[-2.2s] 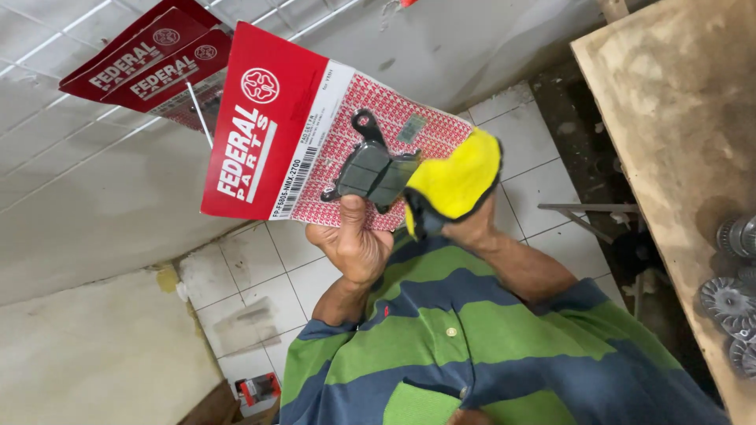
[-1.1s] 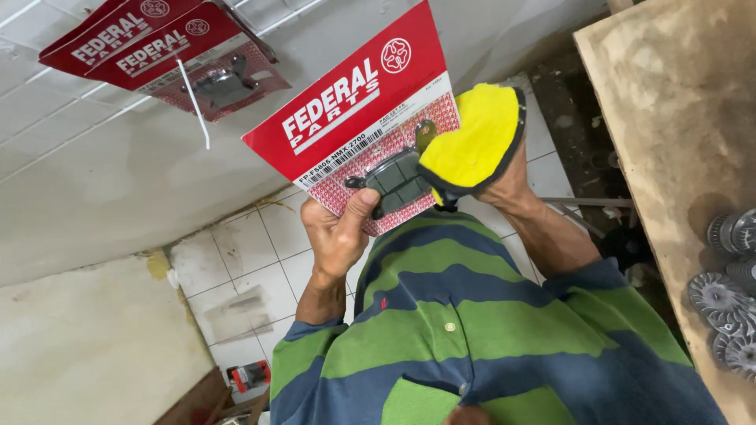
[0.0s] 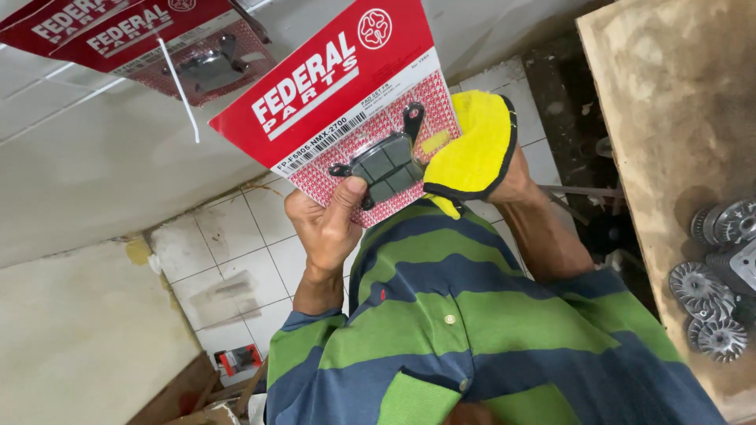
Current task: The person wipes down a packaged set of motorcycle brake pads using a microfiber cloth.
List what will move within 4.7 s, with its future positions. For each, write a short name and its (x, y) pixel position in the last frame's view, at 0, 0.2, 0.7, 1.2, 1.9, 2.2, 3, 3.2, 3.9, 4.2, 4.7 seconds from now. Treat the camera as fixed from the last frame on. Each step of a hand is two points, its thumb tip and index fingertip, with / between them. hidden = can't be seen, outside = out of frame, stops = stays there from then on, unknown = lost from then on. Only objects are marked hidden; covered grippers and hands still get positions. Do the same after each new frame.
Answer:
red Federal Parts brake pad package: (348, 112) (359, 113) (361, 126) (336, 109) (321, 99) (353, 106) (380, 121) (380, 117) (405, 137) (391, 133) (331, 118)
yellow and grey microfiber cloth: (475, 148) (474, 149) (479, 149) (457, 169) (487, 155) (452, 167) (442, 171) (447, 149) (475, 132) (484, 140) (468, 166)
left hand: (355, 178)/(355, 174) (365, 179)/(365, 181) (375, 187)/(368, 164) (365, 178)/(356, 143) (349, 169)/(343, 142) (374, 172)/(375, 147) (386, 189)/(391, 167) (390, 188)/(398, 186) (395, 190)/(398, 174) (384, 185)/(388, 182) (351, 181)/(343, 147)
right hand: (425, 163)/(430, 138) (429, 166)/(433, 139) (451, 159)/(451, 130) (412, 190)/(424, 157) (478, 127)/(492, 92) (461, 146)/(469, 104) (415, 188)/(409, 150) (422, 179)/(419, 147) (446, 135)/(464, 84) (452, 132)/(465, 97) (428, 176)/(430, 141)

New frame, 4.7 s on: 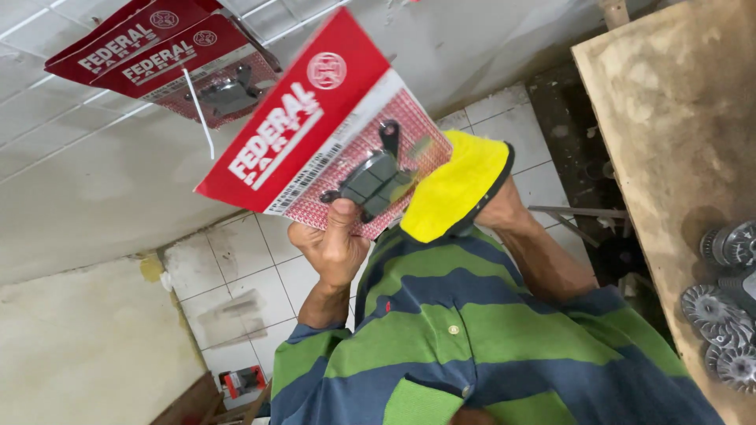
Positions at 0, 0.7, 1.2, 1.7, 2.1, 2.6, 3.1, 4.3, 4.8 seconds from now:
red Federal Parts brake pad package: (331, 139) (320, 132) (314, 142) (326, 147) (333, 157) (383, 164) (405, 154) (383, 152) (397, 164)
yellow and grey microfiber cloth: (461, 183) (453, 171) (464, 163) (450, 152) (447, 157) (446, 169) (443, 163) (485, 152) (474, 142)
left hand: (349, 197)/(342, 166) (347, 195)/(341, 166) (330, 201)/(327, 175) (333, 203)/(341, 196) (345, 212)/(349, 204) (372, 215)/(376, 214) (371, 216)/(382, 197) (377, 199)/(380, 205) (388, 209)/(388, 215)
right hand: (423, 193)/(425, 160) (414, 194)/(411, 178) (421, 173)/(427, 151) (421, 167)/(421, 132) (415, 160)/(420, 137) (408, 168)/(420, 137) (398, 177)/(420, 113) (456, 165)/(463, 136) (444, 148)/(452, 122)

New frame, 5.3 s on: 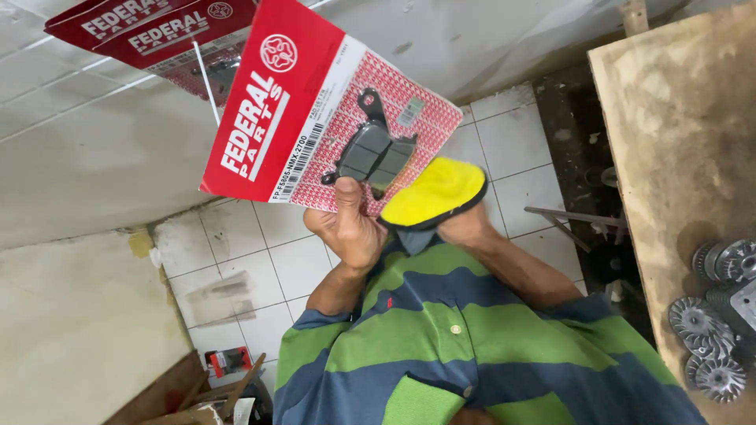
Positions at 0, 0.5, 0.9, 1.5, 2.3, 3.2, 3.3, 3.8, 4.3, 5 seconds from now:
red Federal Parts brake pad package: (325, 118) (336, 155) (374, 200) (350, 191) (383, 199) (385, 194) (381, 186) (383, 180) (389, 173) (386, 170)
yellow and grey microfiber cloth: (437, 195) (461, 163) (477, 142) (505, 154) (443, 171) (439, 170) (434, 187) (440, 193) (433, 187) (420, 191)
left hand: (349, 182)/(347, 155) (360, 218)/(361, 195) (316, 191)/(384, 139) (292, 210)/(376, 135) (320, 211)/(374, 160) (327, 194)/(380, 162) (315, 196)/(369, 155) (320, 169)/(369, 146) (342, 154)/(388, 140) (314, 179)/(361, 147)
right hand: (422, 203)/(411, 184) (447, 163)/(442, 152) (457, 158)/(446, 132) (449, 179)/(464, 133) (404, 243)/(401, 205) (392, 216)/(396, 162) (395, 235)/(388, 185) (406, 251)/(398, 186) (397, 242)/(390, 184) (374, 251)/(377, 181)

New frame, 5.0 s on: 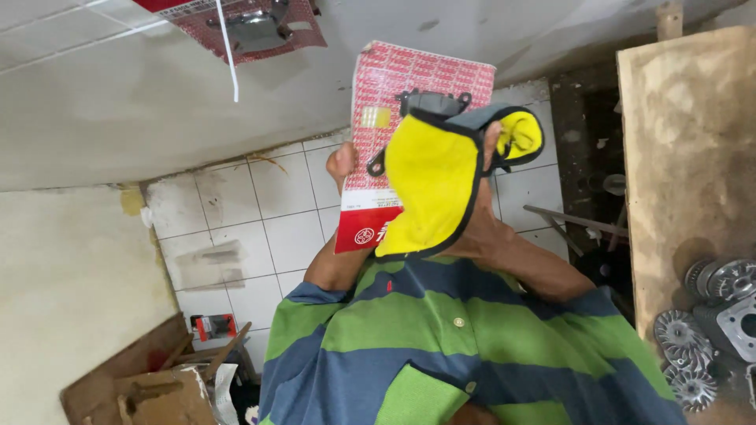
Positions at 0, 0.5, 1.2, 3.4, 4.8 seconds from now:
red Federal Parts brake pad package: (411, 151) (408, 162) hidden (392, 171) (402, 140)
yellow and grey microfiber cloth: (445, 177) (466, 168) (456, 184) (456, 188) (406, 178)
right hand: (388, 234)/(402, 161) (420, 212)/(433, 157) (429, 206)/(430, 158) (419, 210)/(430, 152) (374, 229)/(367, 160)

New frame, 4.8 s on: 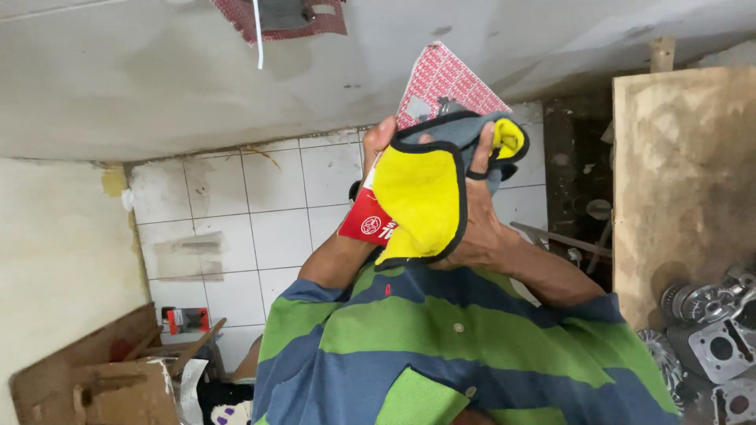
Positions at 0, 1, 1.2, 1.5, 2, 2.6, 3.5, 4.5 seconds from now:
red Federal Parts brake pad package: (425, 151) (400, 129) (406, 124) (403, 138) (411, 138) (416, 150) (423, 157) (424, 160)
yellow and grey microfiber cloth: (431, 189) (512, 157) (493, 161) (482, 164) (478, 169) (470, 176) (459, 177) (454, 182)
left hand: (366, 116)/(414, 105) (314, 151)/(353, 139) (314, 150)/(354, 137) (353, 93)/(404, 76) (341, 98)/(398, 79) (352, 118)/(417, 97) (372, 130)/(437, 111) (375, 128)/(440, 111)
right hand: (395, 238)/(393, 168) (497, 203)/(497, 174) (475, 215)/(470, 194) (435, 202)/(445, 157) (444, 212)/(444, 171) (433, 220)/(431, 172) (418, 221)/(421, 161) (422, 221)/(426, 160)

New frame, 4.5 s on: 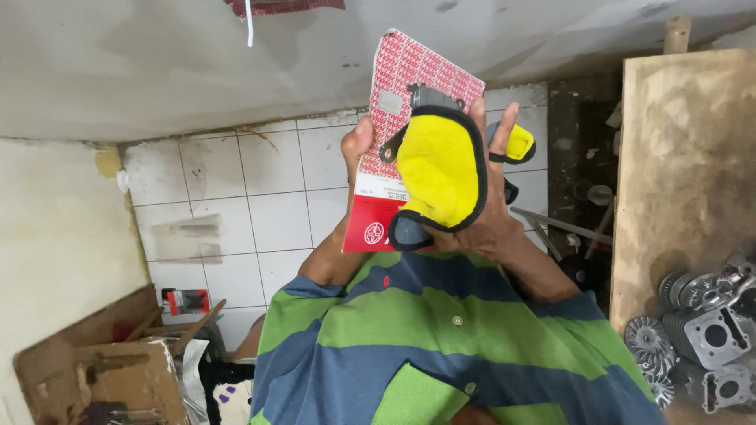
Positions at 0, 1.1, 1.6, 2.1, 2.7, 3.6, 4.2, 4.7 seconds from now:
red Federal Parts brake pad package: (411, 148) (415, 145) (418, 136) (428, 155) (443, 132) (443, 134) (446, 137) (459, 143)
yellow and grey microfiber cloth: (443, 171) (443, 179) (458, 178) (524, 168) (491, 136) (505, 121) (503, 114) (512, 107)
left hand: (359, 114)/(429, 97) (362, 115)/(424, 102) (364, 107)/(430, 99) (393, 92)/(445, 97) (403, 92)/(467, 97) (405, 97)/(471, 91) (411, 104)/(474, 98) (442, 129)/(491, 97)
right hand: (409, 211)/(414, 148) (405, 215)/(412, 161) (428, 214)/(439, 160) (481, 194)/(522, 167) (454, 168)/(478, 129) (462, 153)/(476, 128) (446, 152)/(466, 123) (467, 151)/(479, 122)

